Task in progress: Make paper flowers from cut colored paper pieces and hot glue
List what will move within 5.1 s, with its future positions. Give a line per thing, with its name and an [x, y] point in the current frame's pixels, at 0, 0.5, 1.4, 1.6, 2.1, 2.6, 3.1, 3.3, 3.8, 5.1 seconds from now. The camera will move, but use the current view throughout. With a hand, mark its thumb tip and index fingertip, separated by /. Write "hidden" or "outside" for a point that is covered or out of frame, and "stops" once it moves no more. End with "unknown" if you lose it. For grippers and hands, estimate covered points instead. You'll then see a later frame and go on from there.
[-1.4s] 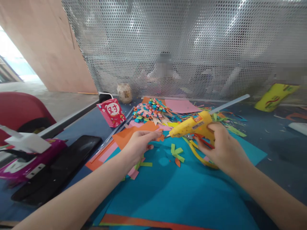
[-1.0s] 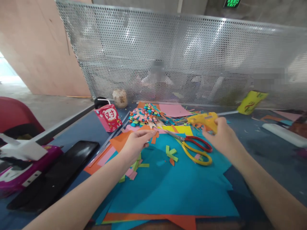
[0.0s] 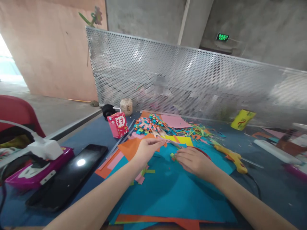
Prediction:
paper flower with round green and blue center: [174, 157] [176, 154] [174, 157] [174, 157] [174, 157] [174, 157] [174, 158] [175, 158] [174, 157] [176, 148]
small orange paper petal: [165, 144] [168, 146] [171, 148] [171, 148] [171, 147] [172, 148] [172, 149] [172, 149] [173, 148] [170, 156]
left hand: [167, 141]/[167, 142] [169, 142]/[169, 145] [171, 144]/[171, 147] [172, 145]/[171, 146] [171, 145]/[172, 143] [171, 142]/[170, 139] [172, 145]/[171, 141] [172, 146]/[171, 142] [172, 145]/[171, 140] [174, 149]/[169, 145]
right hand: [182, 161]/[175, 160] [181, 147]/[181, 153] [180, 152]/[179, 155] [180, 152]/[180, 156] [180, 152]/[180, 155] [180, 152]/[180, 156] [180, 153]/[179, 156] [180, 153]/[180, 156] [180, 152]/[179, 155] [186, 157]/[176, 149]

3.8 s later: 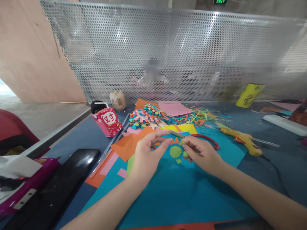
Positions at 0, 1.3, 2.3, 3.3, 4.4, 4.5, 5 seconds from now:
paper flower with round green and blue center: [176, 151] [177, 140] [177, 138] [176, 145] [170, 157] [170, 156] [173, 153]
small orange paper petal: [172, 142] [170, 152] [171, 150] [175, 135] [167, 148] [167, 147] [168, 143]
left hand: [170, 139]/[169, 132] [173, 143]/[167, 138] [176, 144]/[167, 135] [168, 135]/[165, 137] [166, 141]/[162, 135] [167, 141]/[162, 135] [163, 132]/[155, 130]
right hand: [182, 145]/[181, 149] [189, 149]/[177, 142] [189, 147]/[178, 141] [184, 142]/[189, 151] [178, 151]/[181, 159] [179, 150]/[180, 158] [185, 149]/[185, 154]

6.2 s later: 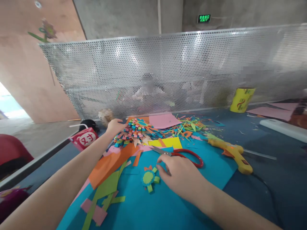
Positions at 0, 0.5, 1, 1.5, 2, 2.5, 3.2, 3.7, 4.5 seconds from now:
paper flower with round green and blue center: [148, 178] [148, 178] [148, 178] [148, 178] [147, 179] [140, 182] [139, 171] [132, 166] [133, 163]
small orange paper petal: [146, 169] [146, 169] [146, 169] [146, 169] hidden hidden [138, 160] hidden hidden
left hand: [128, 125]/[123, 123] [120, 113]/[118, 112] [117, 111]/[115, 106] [143, 174]/[145, 160] [144, 189]/[143, 162] [141, 185]/[138, 158] [136, 173]/[134, 161] [130, 165]/[126, 160] [130, 163]/[125, 159]
right hand: [161, 165]/[159, 167] [161, 165]/[160, 168] [161, 164]/[161, 167] [155, 182]/[150, 165] [157, 175]/[149, 163] [148, 173]/[145, 161] [146, 180]/[147, 164] [156, 186]/[153, 177] [145, 208]/[133, 196]

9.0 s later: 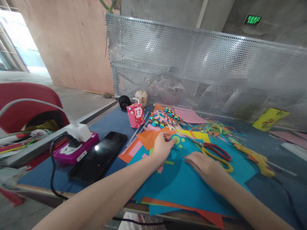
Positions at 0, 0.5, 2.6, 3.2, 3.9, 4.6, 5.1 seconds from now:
right hand: [188, 160]/[183, 160] [194, 162]/[184, 161] [260, 222]/[240, 201] [218, 209]/[199, 197] [197, 180]/[191, 158] [235, 190]/[231, 210] unknown

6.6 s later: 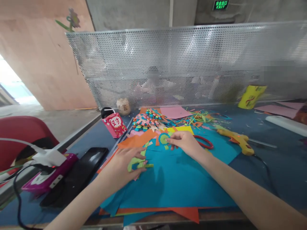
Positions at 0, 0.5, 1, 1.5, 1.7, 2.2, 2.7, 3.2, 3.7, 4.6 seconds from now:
yellow hot glue gun: [238, 139] [238, 139] [243, 137] [221, 119] [196, 114] [181, 123] [179, 125] [178, 124] [178, 125] [186, 119]
paper flower with round green and blue center: [164, 139] [164, 142] [163, 147] stops
small green paper petal: [142, 165] [148, 146] [156, 132] [151, 134] [151, 135] [152, 136] [152, 136] [152, 136] [152, 135] [151, 133]
left hand: [145, 165]/[147, 152] [150, 162]/[156, 145] [158, 135]/[156, 128] [154, 136]/[150, 133] [153, 135]/[150, 134] [153, 137]/[151, 132] [152, 137]/[151, 131] [152, 137]/[151, 131] [153, 137]/[151, 131] [151, 135]/[143, 126]
right hand: [165, 139]/[169, 144] [168, 141]/[169, 147] [214, 122]/[226, 123] [216, 121]/[227, 119] [192, 123]/[202, 115] [178, 131]/[184, 126] [176, 133]/[181, 129] [177, 133]/[181, 131] [176, 133]/[181, 132] [185, 127]/[189, 123]

